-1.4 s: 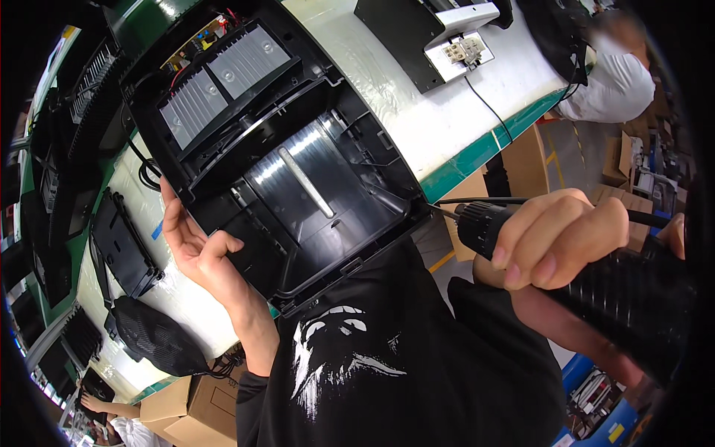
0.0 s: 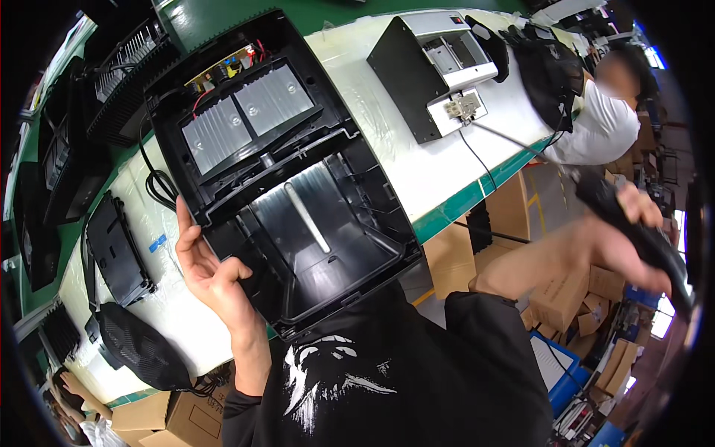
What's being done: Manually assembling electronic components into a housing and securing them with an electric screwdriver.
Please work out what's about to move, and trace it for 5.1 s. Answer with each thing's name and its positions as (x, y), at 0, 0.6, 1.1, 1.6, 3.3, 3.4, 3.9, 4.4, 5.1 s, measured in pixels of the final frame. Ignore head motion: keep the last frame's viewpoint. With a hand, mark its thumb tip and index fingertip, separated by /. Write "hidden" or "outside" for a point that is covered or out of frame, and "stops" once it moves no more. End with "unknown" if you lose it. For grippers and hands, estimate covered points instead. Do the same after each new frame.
black electric screwdriver: (628, 223) (587, 101) (557, 50) hidden (294, 417) (294, 418) (291, 425) (598, 159) (474, 135)
left hand: (241, 267)/(201, 224) (234, 269)/(197, 230) (253, 257)/(216, 231) (257, 244)/(228, 223) (261, 243)/(239, 230) (261, 244)/(239, 231) (259, 245)/(239, 231) (220, 253)/(184, 224) (247, 247)/(206, 207)
right hand: (657, 301)/(663, 215) (658, 153)/(601, 76) (595, 32)/(555, 6) unknown

